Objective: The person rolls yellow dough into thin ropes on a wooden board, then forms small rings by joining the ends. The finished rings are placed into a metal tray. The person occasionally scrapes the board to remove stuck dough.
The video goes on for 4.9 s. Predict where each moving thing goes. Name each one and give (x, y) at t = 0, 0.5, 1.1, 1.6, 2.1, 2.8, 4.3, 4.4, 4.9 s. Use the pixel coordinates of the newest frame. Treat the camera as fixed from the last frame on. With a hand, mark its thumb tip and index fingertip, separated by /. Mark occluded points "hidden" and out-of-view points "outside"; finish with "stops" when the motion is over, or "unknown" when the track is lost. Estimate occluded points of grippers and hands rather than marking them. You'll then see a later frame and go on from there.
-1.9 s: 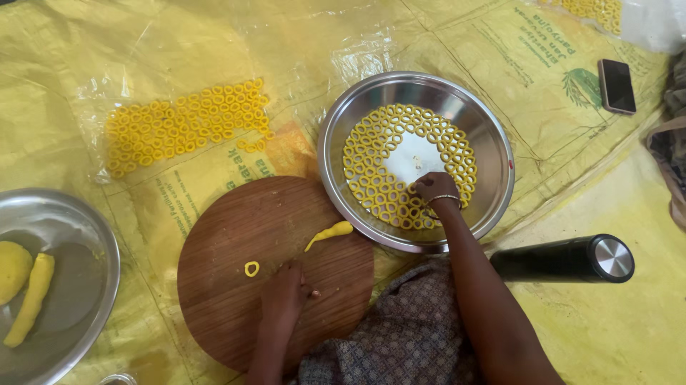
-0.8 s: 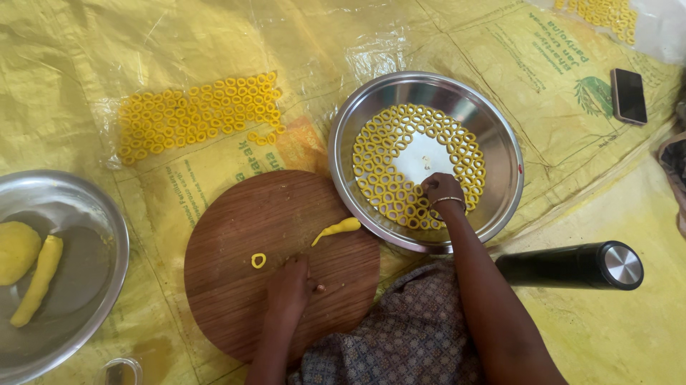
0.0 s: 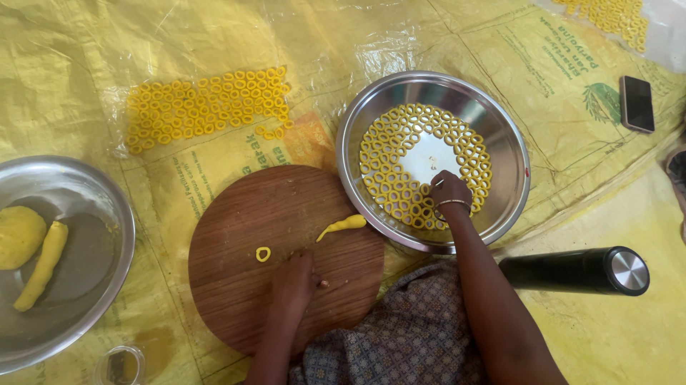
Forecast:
small yellow dough ring: (263, 253) (263, 253) (262, 257) (273, 241) (303, 241) (313, 235) (434, 190) (434, 190) hidden
left hand: (325, 279)/(310, 269) (327, 279)/(314, 264) (258, 256)/(256, 251) (271, 241)/(264, 239) (292, 236)/(298, 232) (304, 237)/(302, 227) (313, 247)/(305, 241) (313, 248)/(304, 242) (303, 243)/(298, 240)
right hand: (436, 185)/(433, 185) (434, 187)/(435, 187) (360, 217)/(353, 211) (338, 233)/(335, 226) (315, 237)/(303, 232) (318, 231)/(319, 228) (438, 188)/(433, 188) (438, 189)/(434, 189) (371, 219)/(359, 206)

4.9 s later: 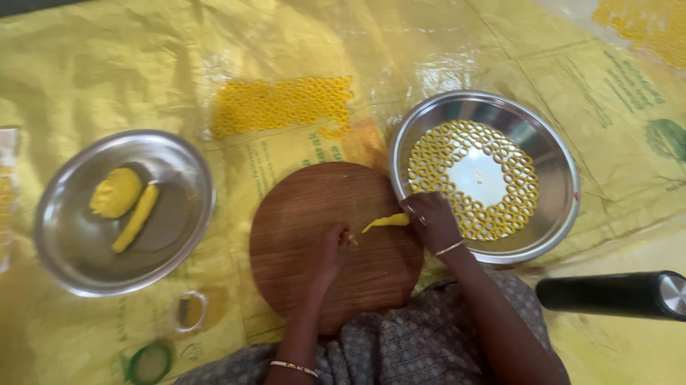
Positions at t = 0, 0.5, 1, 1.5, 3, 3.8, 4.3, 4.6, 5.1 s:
tapered yellow dough rope: (390, 220) (352, 224) (331, 236) (332, 221) (341, 230) (335, 224) (338, 224) (349, 232) (350, 229)
left hand: (352, 234)/(347, 231) (289, 243)/(280, 236) (298, 223)/(292, 219) (300, 226)/(294, 219) (306, 230)/(298, 221) stops
right hand: (418, 221)/(407, 207) (371, 231)/(359, 217) (337, 262)/(325, 234) (311, 248)/(307, 219) (321, 270)/(322, 235) (320, 250)/(321, 218) (322, 250)/(324, 218) (336, 272)/(336, 236) (337, 266)/(338, 229)

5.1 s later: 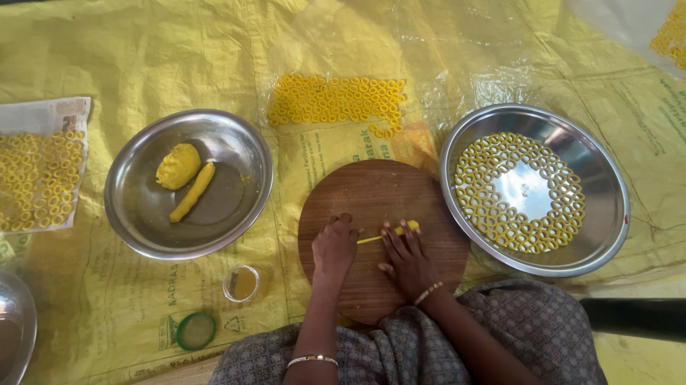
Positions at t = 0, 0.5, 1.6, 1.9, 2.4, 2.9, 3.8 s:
right hand: (378, 266)/(383, 230) (375, 253)/(380, 220) (379, 251)/(386, 217) (385, 261)/(393, 227) (391, 270)/(399, 234) (398, 265)/(403, 231) (395, 252)/(400, 220)

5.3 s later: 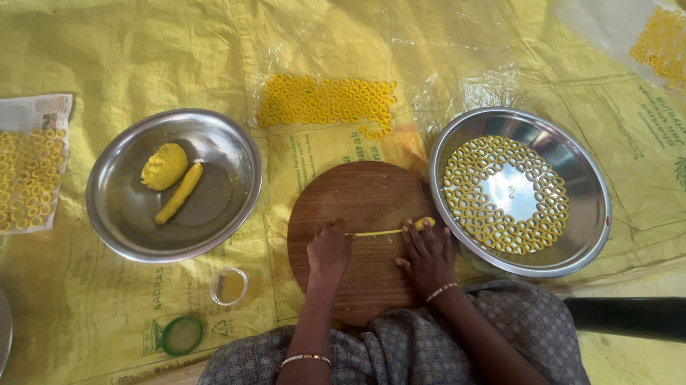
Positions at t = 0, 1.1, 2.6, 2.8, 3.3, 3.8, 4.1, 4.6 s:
small yellow dough ring: hidden hidden (365, 242) (367, 245) (362, 242) (345, 240) (340, 240) (336, 243)
left hand: (354, 237)/(341, 232) (344, 240)/(348, 222) (362, 233)/(363, 235) (366, 240)/(363, 238) (363, 245)/(358, 233) (343, 241)/(343, 237) (335, 238)/(337, 235) (329, 239)/(333, 235)
right hand: (396, 258)/(406, 226) (420, 243)/(411, 225) (373, 244)/(372, 239) (372, 244)/(369, 239) (374, 253)/(364, 237) (366, 253)/(362, 243) stops

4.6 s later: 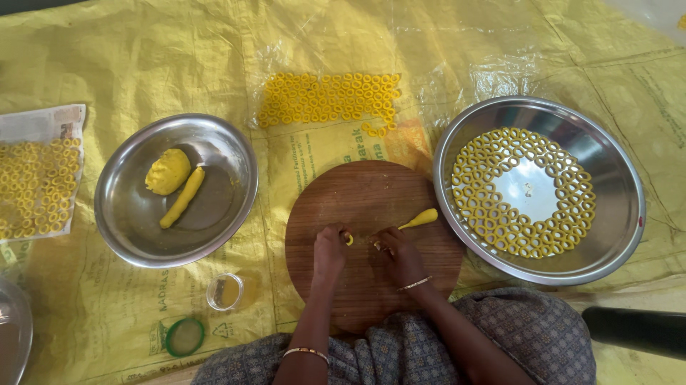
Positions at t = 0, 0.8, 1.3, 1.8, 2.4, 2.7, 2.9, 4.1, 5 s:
small yellow dough ring: hidden hidden hidden hidden hidden (407, 243) (407, 240) (404, 236) (392, 227)
left hand: (343, 234)/(347, 230) (349, 231)/(347, 221) (385, 241)/(381, 231) (392, 231)/(391, 230) (396, 224)/(395, 234) (400, 229)/(398, 231) (401, 230)/(400, 227) (402, 229)/(403, 228) (391, 222)/(391, 218)
right hand: (377, 251)/(373, 239) (413, 238)/(407, 233) (414, 240)/(410, 231) (393, 249)/(399, 240) (397, 245)/(397, 243) (411, 246)/(411, 240) (414, 239)/(412, 236) (409, 234)/(409, 229) (409, 239)/(406, 229)

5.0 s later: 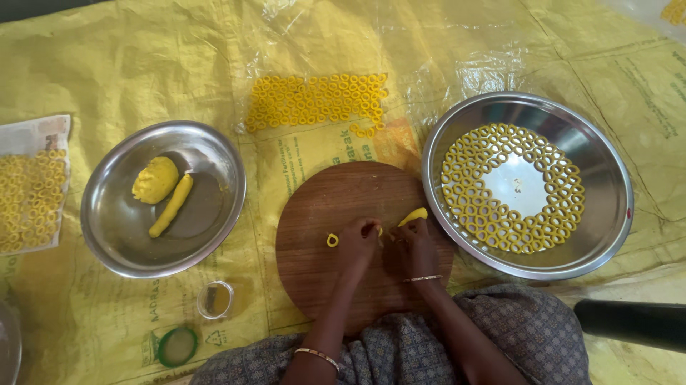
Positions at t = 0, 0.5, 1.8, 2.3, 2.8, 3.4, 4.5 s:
small yellow dough ring: (379, 230) (382, 235) (379, 228) (386, 229) (393, 236) (512, 190) (512, 198)
left hand: (378, 225)/(378, 221) (381, 230)/(379, 224) (373, 221)/(376, 217) (379, 221)/(382, 219) (391, 230)/(392, 228) (392, 230)/(389, 221) (393, 232)/(392, 226)
right hand: (397, 241)/(394, 231) (390, 235)/(386, 228) (484, 246)/(485, 238) (415, 225)/(421, 214) (396, 234)/(393, 232) (512, 191)/(516, 190) (505, 201)/(508, 199)

